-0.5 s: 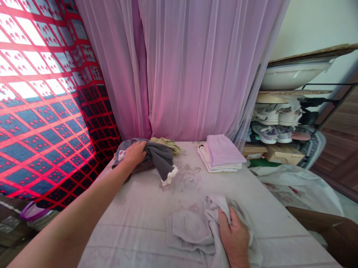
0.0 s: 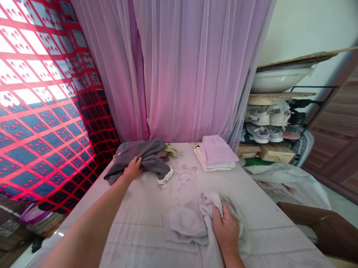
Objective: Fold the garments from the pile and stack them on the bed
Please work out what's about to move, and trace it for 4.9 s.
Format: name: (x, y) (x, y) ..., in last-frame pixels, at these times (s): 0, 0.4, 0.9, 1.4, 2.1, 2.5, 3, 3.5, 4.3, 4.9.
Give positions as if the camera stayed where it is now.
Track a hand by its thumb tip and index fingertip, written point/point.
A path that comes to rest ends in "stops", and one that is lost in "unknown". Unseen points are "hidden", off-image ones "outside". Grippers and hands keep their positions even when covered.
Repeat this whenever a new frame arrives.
white ribbed pants: (200, 221) (203, 226) (213, 225) (204, 228) (202, 225) (199, 229) (194, 230) (206, 202) (198, 204) (195, 207)
left hand: (141, 168)/(142, 158) (167, 214)/(166, 204) (198, 236)/(191, 220) (139, 197)/(140, 192) (149, 217)/(152, 208) (136, 225)/(133, 232) (134, 216)/(136, 206) (145, 176)/(146, 166) (120, 213)/(118, 205) (140, 213)/(143, 210)
right hand: (215, 207)/(216, 201) (218, 206)/(214, 200) (238, 204)/(237, 201) (259, 206)/(250, 201) (247, 218)/(242, 215) (254, 209)/(253, 212) (236, 244)/(242, 250) (249, 182)/(251, 177) (267, 220)/(267, 210) (267, 232)/(271, 221)

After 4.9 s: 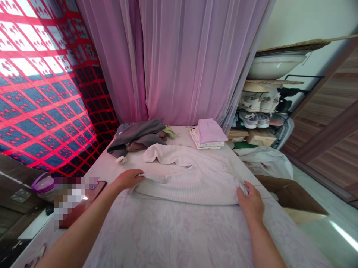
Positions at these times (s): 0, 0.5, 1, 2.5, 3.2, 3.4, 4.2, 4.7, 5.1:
white ribbed pants: (187, 173) (190, 172) (186, 180) (189, 187) (179, 188) (181, 191) (183, 184) stops
left hand: (142, 177)/(144, 176) (148, 160)/(145, 161) (120, 172)/(117, 173) (185, 193)/(183, 195) (136, 164)/(136, 161) (131, 171)/(131, 168) (157, 194)/(158, 192) (176, 197)/(178, 187) (150, 175)/(149, 169)
right hand: (240, 187)/(244, 182) (238, 186)/(242, 181) (250, 193)/(246, 188) (222, 160)/(223, 161) (201, 162)/(198, 159) (200, 163)/(198, 161) (188, 200)/(185, 196) (189, 201)/(193, 205) (191, 190)/(189, 193)

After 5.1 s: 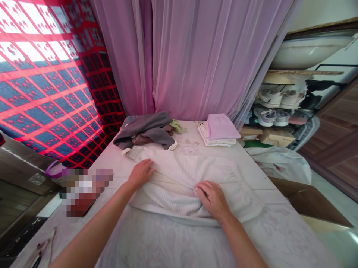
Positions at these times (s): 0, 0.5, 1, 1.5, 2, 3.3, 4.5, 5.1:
dark grey garment with lace cuffs: (145, 130) (147, 132) (151, 126) (154, 127) stops
left hand: (155, 170)/(154, 164) (124, 152)/(113, 144) (142, 106)/(138, 100) (141, 149)/(140, 146) (129, 153)/(127, 154) (140, 181)/(141, 177) (158, 187)/(157, 189) (132, 166)/(129, 160)
right hand: (198, 190)/(196, 192) (197, 190)/(196, 194) (197, 189)/(196, 194) (198, 189)/(195, 193) (197, 190)/(193, 187) (256, 211)/(242, 198) (259, 204)/(249, 196) (230, 164)/(232, 165)

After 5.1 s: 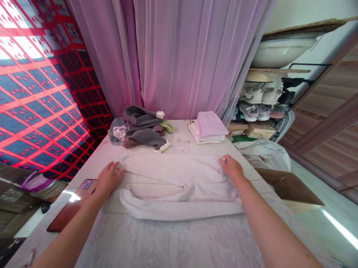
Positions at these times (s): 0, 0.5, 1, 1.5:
left hand: (122, 169)/(119, 163) (119, 161)/(115, 161) (141, 163)/(139, 156) (144, 163)/(139, 156)
right hand: (220, 159)/(222, 160) (219, 155)/(222, 155) (192, 169)/(190, 160) (197, 165)/(199, 158)

